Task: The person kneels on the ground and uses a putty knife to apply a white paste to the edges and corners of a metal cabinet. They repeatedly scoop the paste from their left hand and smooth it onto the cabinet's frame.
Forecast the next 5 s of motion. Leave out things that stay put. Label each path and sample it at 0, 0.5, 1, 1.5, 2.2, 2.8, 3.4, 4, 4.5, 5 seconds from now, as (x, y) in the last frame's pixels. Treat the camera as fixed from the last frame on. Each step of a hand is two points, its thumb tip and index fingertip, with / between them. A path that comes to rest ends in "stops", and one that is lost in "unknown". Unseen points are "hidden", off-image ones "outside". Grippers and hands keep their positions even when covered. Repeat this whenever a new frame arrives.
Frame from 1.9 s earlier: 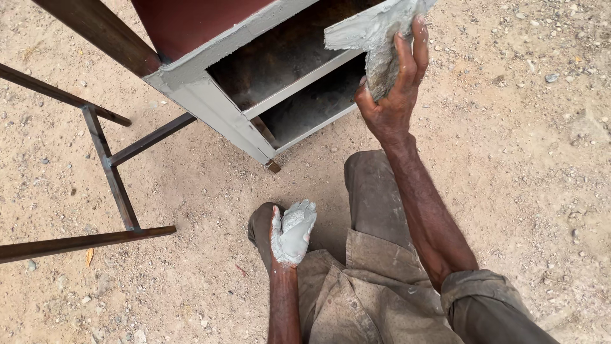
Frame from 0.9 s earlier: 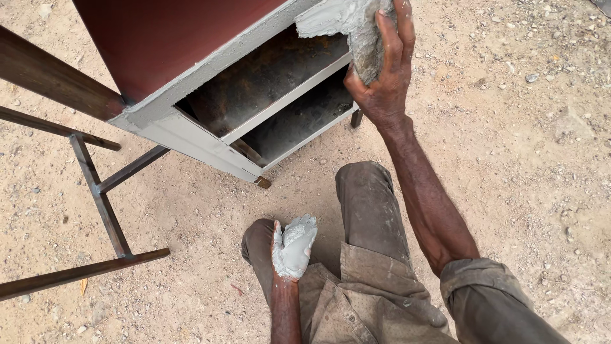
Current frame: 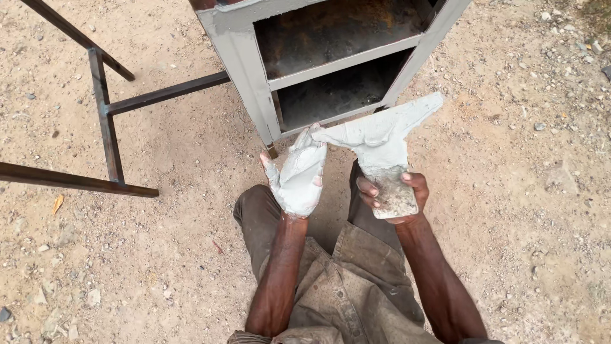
wide paste-covered putty knife: (384, 153) (329, 183) (291, 50) (297, 41) (487, 6) (335, 181) (310, 63) (315, 39) (483, 1) (400, 156)
left hand: (260, 160)/(305, 136) (214, 189)/(246, 149) (236, 190)/(258, 167) (254, 186)/(274, 168) (281, 173)/(299, 161) (259, 169)/(311, 148) (226, 190)/(255, 160) (244, 184)/(268, 160) (274, 168)/(299, 150) (277, 154)/(326, 132)
right hand: (406, 175)/(372, 153) (349, 214)/(333, 176) (329, 69)/(297, 56) (343, 59)/(298, 45) (494, 56)/(493, 2) (344, 220)/(339, 178) (342, 98)/(313, 72) (362, 53)/(317, 44) (499, 44)/(489, 2) (418, 184)/(382, 161)

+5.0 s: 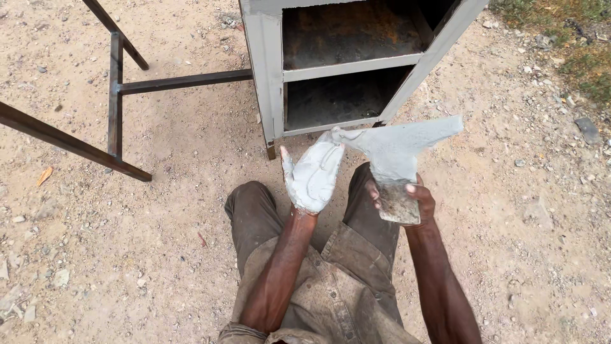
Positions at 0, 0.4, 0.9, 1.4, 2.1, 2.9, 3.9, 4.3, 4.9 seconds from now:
wide paste-covered putty knife: (395, 161) (319, 178) (285, 73) (364, 61) (376, 163) (287, 100) (326, 132) (273, 49) (371, 49)
left hand: (280, 147)/(328, 133) (200, 164)/(249, 126) (208, 181)/(246, 156) (213, 180)/(247, 159) (278, 138)/(329, 120) (170, 199)/(222, 171) (162, 167)/(222, 130) (150, 199)/(209, 166) (152, 203)/(201, 173)
right hand: (410, 187)/(378, 165) (337, 206)/(321, 169) (308, 110)/(291, 64) (376, 101)/(371, 55) (394, 180)/(370, 152) (292, 141)/(294, 97) (318, 159)/(330, 127) (249, 82)/(285, 50) (357, 59)/(389, 39)

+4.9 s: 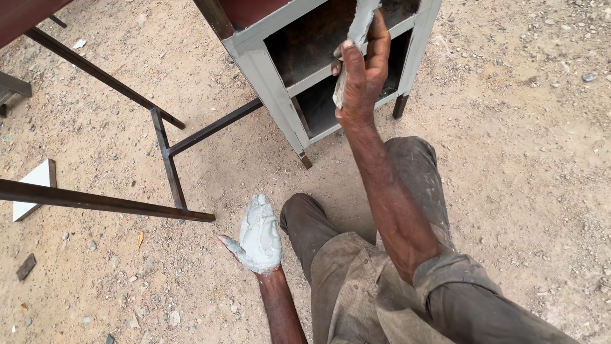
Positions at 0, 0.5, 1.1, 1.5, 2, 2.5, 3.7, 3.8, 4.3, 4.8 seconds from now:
wide paste-covered putty knife: (357, 33) (443, 36) (387, 156) (355, 198) (348, 213) (345, 161) (395, 135) (398, 113) (341, 107) (327, 106)
left hand: (218, 239)/(250, 201) (242, 201)/(281, 165) (258, 158)/(308, 125) (298, 137)/(331, 137) (262, 149)/(298, 119) (276, 169)/(301, 158) (266, 177)/(294, 163) (270, 179)/(298, 165) (277, 183)/(307, 171) (265, 199)/(294, 184)
right hand: (347, 49)/(373, 16) (455, 64)/(448, 35) (405, 169)/(388, 152) (373, 188)/(344, 192) (378, 199)/(346, 221) (359, 196)/(350, 150) (433, 143)/(401, 144) (432, 128)/(401, 123) (335, 133)/(348, 103) (322, 132)/(334, 107)

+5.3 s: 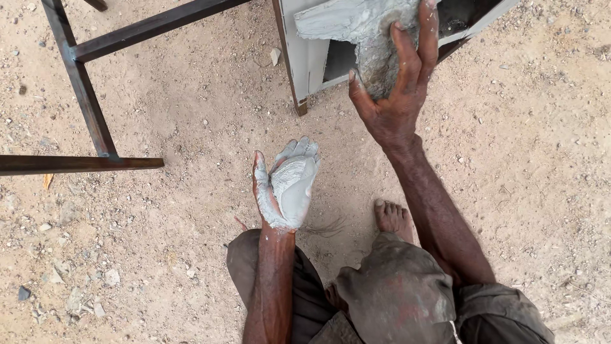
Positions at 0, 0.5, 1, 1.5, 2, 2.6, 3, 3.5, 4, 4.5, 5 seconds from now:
wide paste-covered putty knife: (374, 36) (371, 46) (366, 23) (439, 11) (432, 30) (422, 21) (437, 2) (422, 35) (379, 30) (417, 141) (410, 166)
left hand: (255, 158)/(293, 141) (251, 162)/(289, 144) (253, 161)/(290, 144) (263, 154)/(298, 142) (272, 149)/(308, 139) (274, 148)/(308, 139) (276, 147)/(310, 139) (277, 149)/(309, 141) (271, 148)/(302, 136) (301, 123)/(355, 100) (363, 108)/(375, 103)
right hand: (354, 73)/(395, 35) (350, 76)/(384, 43) (344, 64)/(386, 29) (401, 41)/(460, 11) (401, 58)/(449, 30) (393, 47)/(434, 12) (408, 38)/outside (390, 67)/(440, 36) (356, 53)/(394, 22) (408, 177)/(405, 132) (414, 193)/(419, 143)

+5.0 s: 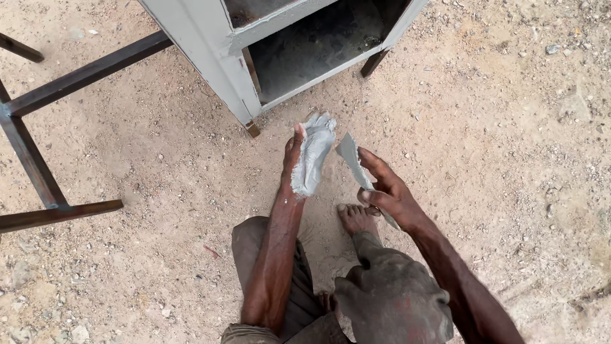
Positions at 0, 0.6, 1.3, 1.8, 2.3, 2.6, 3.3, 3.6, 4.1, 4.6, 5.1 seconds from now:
wide paste-covered putty knife: (357, 170) (407, 39) (390, 24) outside (392, 13) outside (371, 0) (392, 64) (316, 175) (407, 91) (441, 1)
left hand: (304, 124)/(319, 117) (266, 144)/(294, 139) (259, 154)/(286, 146) (265, 155)/(291, 150) (271, 153)/(297, 149) (271, 154)/(295, 151) (271, 154)/(296, 148) (259, 149)/(282, 132) (259, 149)/(295, 121) (237, 150)/(275, 121) (234, 156)/(267, 130)
right hand: (364, 194)/(361, 148) (395, 78)/(425, 34) (368, 53)/(401, 19) (386, 23)/outside (375, 44)/(414, 13) (361, 26)/outside (359, 30)/outside (366, 100)/(409, 61) (334, 210)/(323, 170) (406, 109)/(412, 77) outside

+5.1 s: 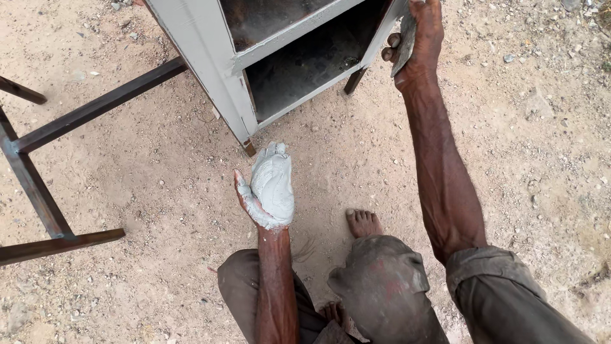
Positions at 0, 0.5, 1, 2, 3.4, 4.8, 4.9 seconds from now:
wide paste-covered putty knife: (405, 24) (313, 66) (330, 145) (404, 28) (362, 143) (304, 103) (309, 105)
left hand: (233, 174)/(263, 147) (192, 198)/(220, 165) (199, 194)/(243, 163) (225, 176)/(257, 148) (212, 180)/(239, 143) (220, 174)/(245, 145) (221, 173)/(246, 142)
right hand: (414, 7)/outside (305, 83)/(322, 53) (362, 154)/(324, 157) (418, 4)/outside (371, 172)/(361, 130) (360, 121)/(309, 99) (368, 129)/(314, 105)

